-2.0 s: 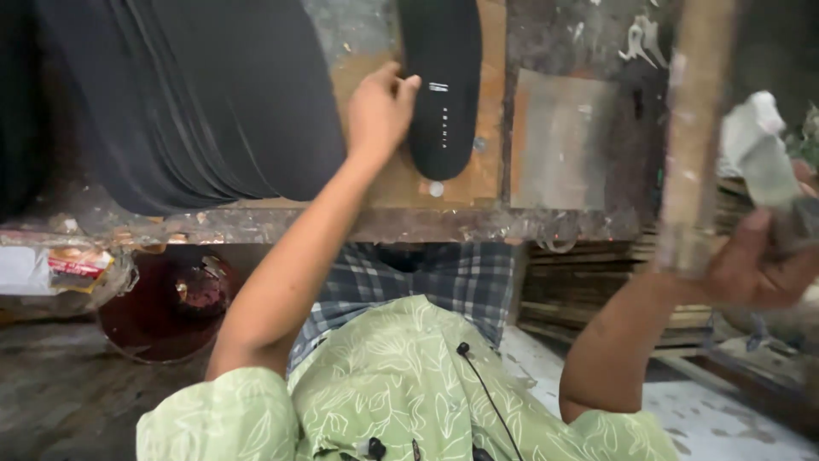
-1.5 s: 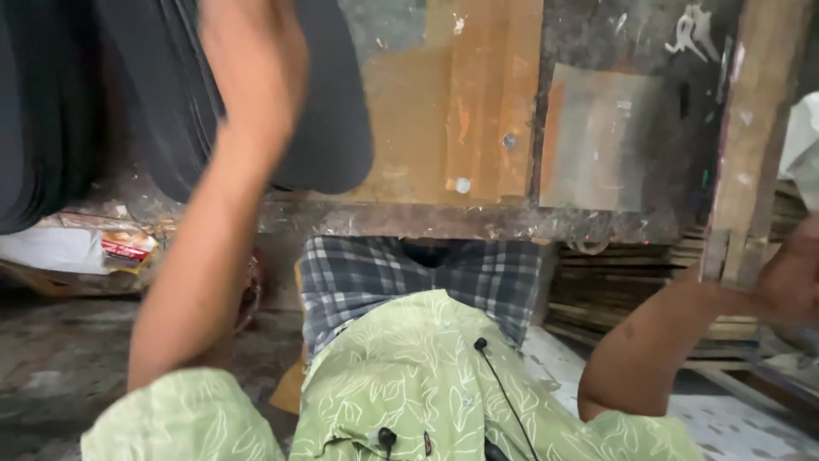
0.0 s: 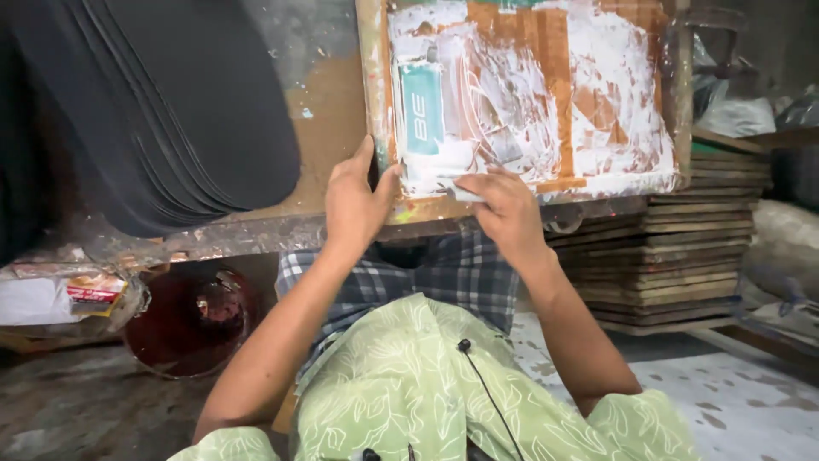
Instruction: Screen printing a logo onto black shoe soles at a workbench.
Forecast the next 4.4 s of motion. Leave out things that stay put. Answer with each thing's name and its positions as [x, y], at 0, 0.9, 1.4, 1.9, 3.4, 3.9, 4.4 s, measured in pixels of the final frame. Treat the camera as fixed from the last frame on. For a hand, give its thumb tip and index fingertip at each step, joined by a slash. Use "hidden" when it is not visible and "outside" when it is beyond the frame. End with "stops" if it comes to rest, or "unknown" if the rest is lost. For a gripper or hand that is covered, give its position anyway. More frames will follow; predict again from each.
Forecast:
wooden screen printing frame: [525, 77] [522, 65] [697, 65] [698, 74] [682, 116] [672, 126] [540, 76]
small ink-covered squeegee: [468, 187] [462, 188] [752, 124] [742, 114] [757, 149] [745, 151] [482, 162]
black shoe sole: [220, 92] [220, 92] [220, 92] [220, 92] [419, 45] [428, 69] hidden
left hand: [398, 168]/[368, 140] [399, 173]/[380, 133] [390, 72]/[376, 56] unknown
right hand: [478, 203]/[465, 179] [472, 204]/[455, 178] [750, 176]/[783, 151] [754, 168]/[742, 189] [762, 181]/[793, 163] [750, 180]/[777, 162] [491, 180]/[484, 153]

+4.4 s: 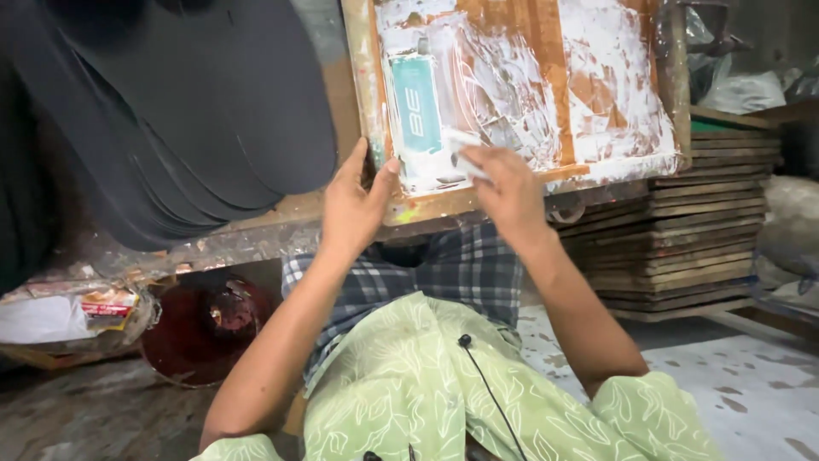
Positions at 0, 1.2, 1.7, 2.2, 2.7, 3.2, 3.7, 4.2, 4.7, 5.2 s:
wooden screen printing frame: [518, 70] [511, 56] [640, 49] [644, 42] [634, 83] [663, 106] [533, 52] [703, 79] [688, 89] [698, 98]
small ink-covered squeegee: [468, 160] [456, 176] [713, 108] [715, 98] [708, 103] [737, 117] [508, 170] [784, 80] [770, 100] [772, 102]
black shoe sole: [262, 87] [262, 87] [262, 87] [262, 87] [348, 57] [412, 73] [358, 35] [406, 48] [399, 31] [410, 51]
left hand: [395, 166]/[362, 143] [398, 182]/[382, 139] [385, 94]/[370, 80] unknown
right hand: [479, 177]/[469, 152] [466, 189]/[451, 165] [718, 159]/[741, 130] [730, 146]/[746, 120] [733, 140]/[754, 111] [742, 165]/[769, 137] [517, 180]/[510, 153] [792, 128]/outside [784, 133]/[816, 112] [784, 140]/[818, 116]

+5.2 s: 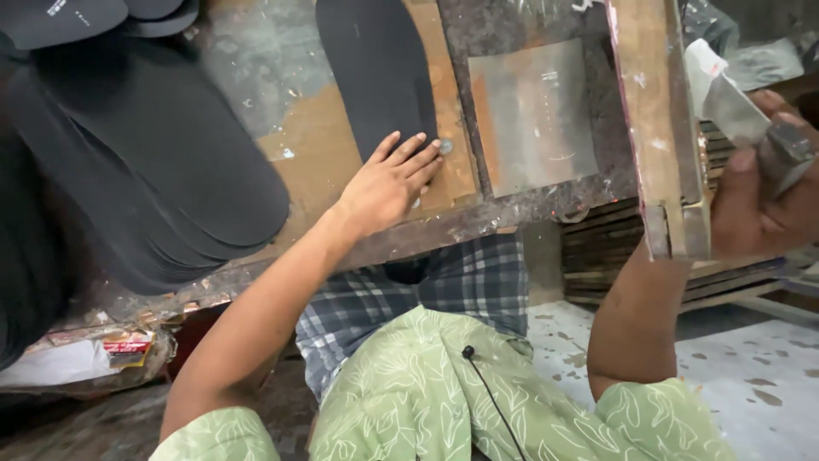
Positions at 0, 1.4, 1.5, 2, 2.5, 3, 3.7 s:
wooden screen printing frame: [659, 109] [349, 94] [348, 99] [360, 104] [388, 133] [424, 101] [404, 120]
small ink-covered squeegee: [735, 109] [460, 133] [469, 110] [407, 144] [389, 189] [421, 197] [470, 184]
left hand: [422, 192]/[438, 161] [324, 195]/[297, 158] [327, 199]/[297, 159] [331, 201]/[306, 163] [329, 208]/[301, 171] [329, 206]/[302, 172] [337, 212]/[309, 174]
right hand: [752, 146]/[781, 122] [447, 140]/[455, 124] [453, 107]/[475, 111] [437, 160]/[404, 151] [380, 205]/[393, 183] [462, 212]/[427, 213] [457, 182]/[485, 191]

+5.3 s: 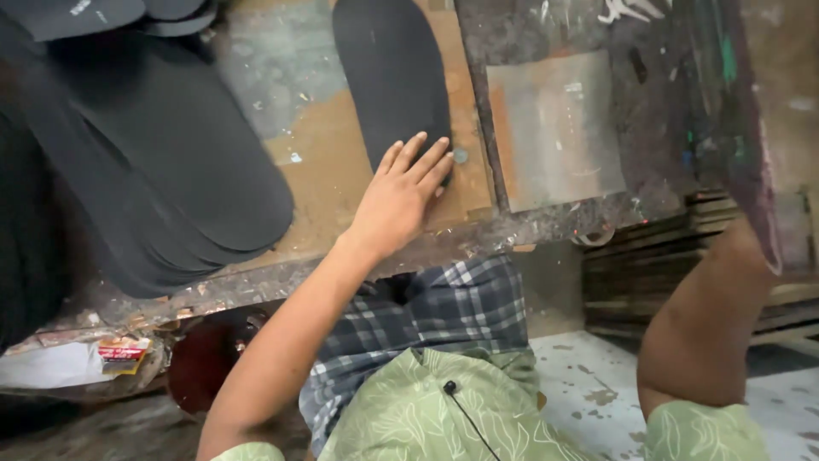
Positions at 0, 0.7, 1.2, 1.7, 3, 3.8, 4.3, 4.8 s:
wooden screen printing frame: hidden hidden [550, 82] [466, 80] [562, 92] [607, 103] [630, 108] [626, 131]
small ink-covered squeegee: hidden hidden [621, 154] [441, 214] [635, 116] [679, 107] [701, 103] [700, 123]
black shoe sole: [394, 90] [391, 99] [360, 109] hidden [366, 106] hidden hidden hidden
black shoe sole: [195, 147] [195, 147] [195, 147] [195, 147] [195, 147] [195, 147] [347, 96] [377, 118]
left hand: [434, 184]/[442, 148] [434, 202]/[447, 170] [421, 228]/[410, 164] [367, 224]/[333, 194] [343, 128]/[329, 124] [300, 152]/[235, 95] [449, 188]/[419, 131] [447, 236]/[443, 185]

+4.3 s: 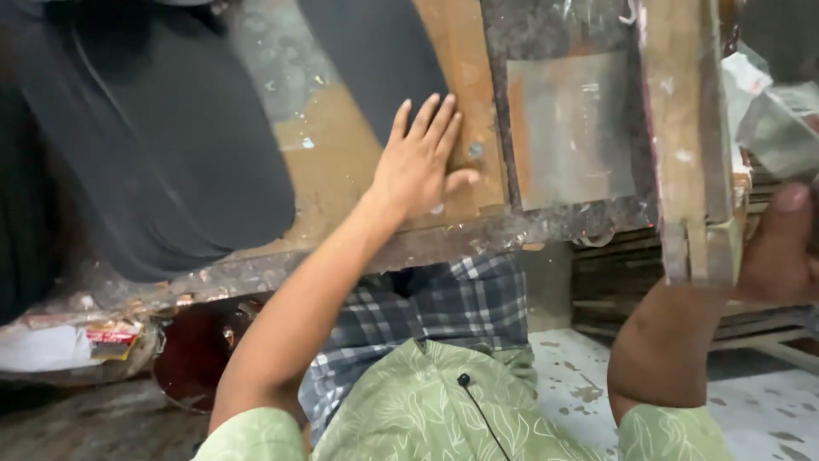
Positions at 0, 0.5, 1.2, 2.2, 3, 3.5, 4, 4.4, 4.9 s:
wooden screen printing frame: [691, 122] [686, 148] [670, 124] [518, 70] [592, 85] [711, 81] [692, 110] [675, 136] [630, 119]
small ink-covered squeegee: [776, 125] [775, 150] [753, 150] [427, 104] [659, 144] [762, 106] [764, 129] [765, 149] [701, 155]
black shoe sole: [381, 70] [412, 97] [412, 90] hidden [411, 83] hidden hidden hidden hidden
black shoe sole: [205, 141] [205, 141] [205, 141] [205, 141] [205, 141] [205, 141] [253, 141] [407, 67] [416, 90]
left hand: [477, 182]/[454, 118] [470, 232]/[471, 178] [463, 236]/[474, 191] [392, 220]/[364, 177] [371, 107]/[351, 97] unknown
right hand: [807, 187]/[809, 148] [794, 181]/[786, 140] [780, 177]/[802, 152] [439, 130]/[421, 110] [667, 203]/[679, 189] [806, 209]/[784, 220] unknown

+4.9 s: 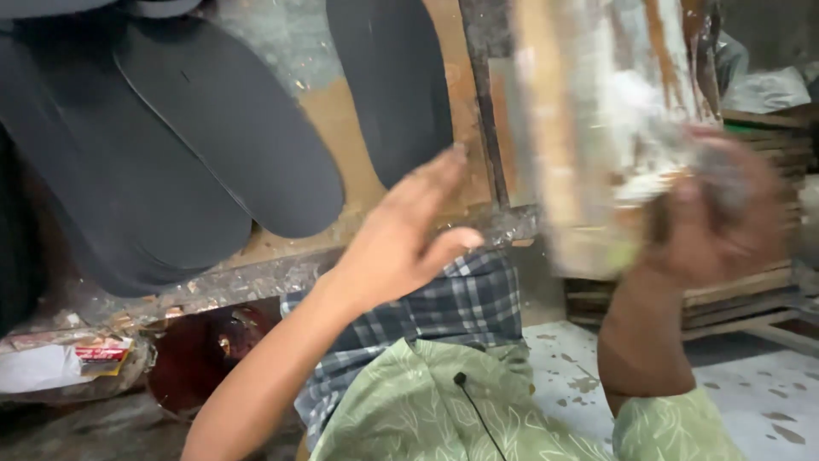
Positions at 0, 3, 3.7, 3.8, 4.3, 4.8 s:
wooden screen printing frame: [608, 109] [699, 87] [680, 158] [684, 162] [569, 86] [519, 76]
small ink-covered squeegee: [678, 143] [770, 117] [789, 180] [786, 182] [566, 199] [468, 218]
black shoe sole: [233, 128] [239, 114] [412, 79] [414, 96] [376, 104] hidden
left hand: [474, 249]/[455, 167] [343, 197]/[311, 164] [442, 182]/[469, 145] [445, 213]/[472, 175] [427, 250]/[412, 190] [388, 233]/[359, 197]
right hand: [684, 172]/[702, 149] [791, 176]/[790, 150] [790, 241]/[777, 227] [787, 242]/[762, 234] [581, 198]/[576, 172] [484, 231]/[467, 207]

